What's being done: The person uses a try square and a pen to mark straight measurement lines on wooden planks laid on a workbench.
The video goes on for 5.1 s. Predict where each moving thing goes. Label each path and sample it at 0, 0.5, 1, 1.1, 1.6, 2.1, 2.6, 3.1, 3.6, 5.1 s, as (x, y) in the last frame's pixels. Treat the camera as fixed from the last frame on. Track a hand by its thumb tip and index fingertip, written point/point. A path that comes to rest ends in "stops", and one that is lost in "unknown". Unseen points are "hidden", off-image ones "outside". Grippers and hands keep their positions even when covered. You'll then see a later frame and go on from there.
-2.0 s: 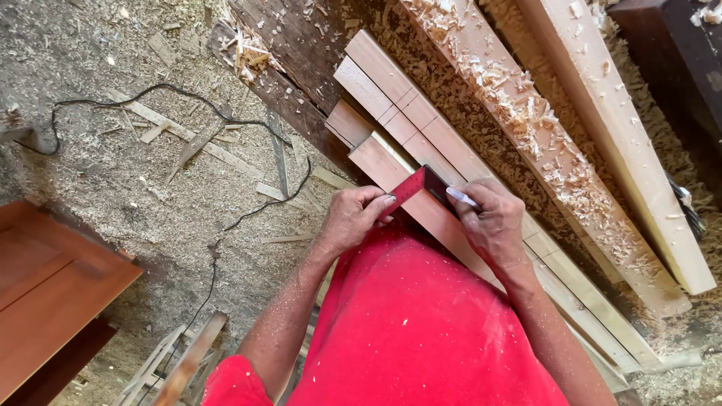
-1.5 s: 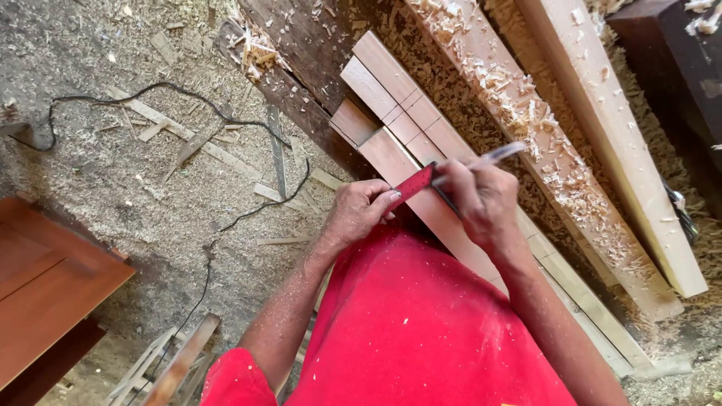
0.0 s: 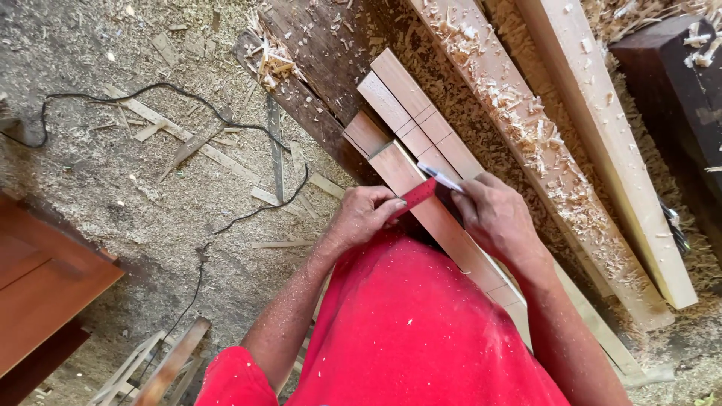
metal try square: (424, 192) (417, 183) (417, 181) (417, 182) (410, 188) (396, 198) (418, 181) (418, 181) (416, 181) (323, 112)
white pen: (442, 179) (444, 170) (445, 171) (444, 171) (451, 140) (421, 164) (462, 163) (452, 174) (454, 177) (497, 238)
left hand: (400, 202)/(398, 207) (392, 195)/(392, 203) (389, 193)/(390, 203) (390, 194)/(391, 204) (392, 195)/(392, 201) (392, 196)/(392, 202) (391, 194)/(392, 201) (390, 194)/(388, 199) (389, 195)/(387, 199) (346, 142)/(331, 143)
right hand: (457, 196)/(464, 195) (451, 185)/(453, 179) (450, 184)/(452, 180) (450, 184)/(452, 180) (425, 164)/(422, 168) (399, 178)/(402, 179) (478, 171)/(466, 173) (451, 186)/(453, 182) (446, 188)/(451, 183) (460, 222)/(465, 216)

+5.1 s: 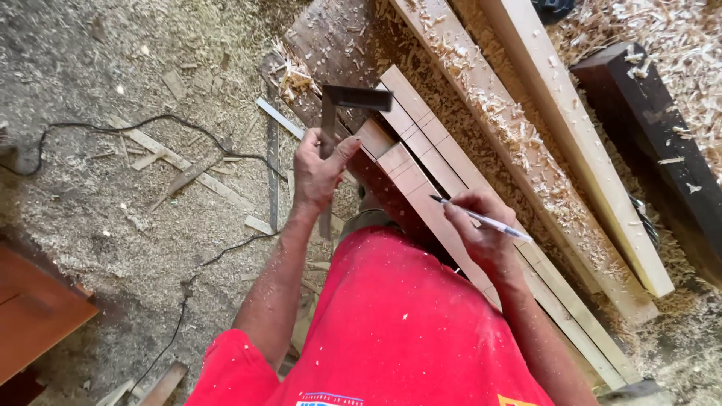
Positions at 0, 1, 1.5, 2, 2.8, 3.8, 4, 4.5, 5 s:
metal try square: (331, 115) (309, 111) (312, 96) (315, 81) (305, 86) (308, 10) outside outside (284, 70)
white pen: (483, 219) outside (574, 371) (578, 395) (563, 397) (604, 400) (614, 394) (640, 380) outside
short wooden plank: (474, 262) (466, 297) (450, 260) (454, 271) (453, 277) (482, 321) stops
pair of long marked wooden planks: (505, 226) (505, 226) (505, 226) (505, 226) (505, 226) (505, 226) (502, 238) (500, 230) (454, 269)
left hand: (350, 139)/(336, 144) (331, 136)/(325, 136) (335, 129)/(319, 130) (324, 116)/(314, 108) (331, 117)/(322, 103) (331, 45)/(324, 33) (371, 25)/(340, 13) (353, 14)/(329, 29) (302, 116)/(291, 105)
right hand: (450, 207)/(454, 203) outside (565, 357)/(565, 363) (566, 381)/(563, 384) (548, 381)/(557, 381) (599, 389)/(591, 389) (607, 358)/(587, 354) (632, 373)/(629, 387) outside/(574, 404)

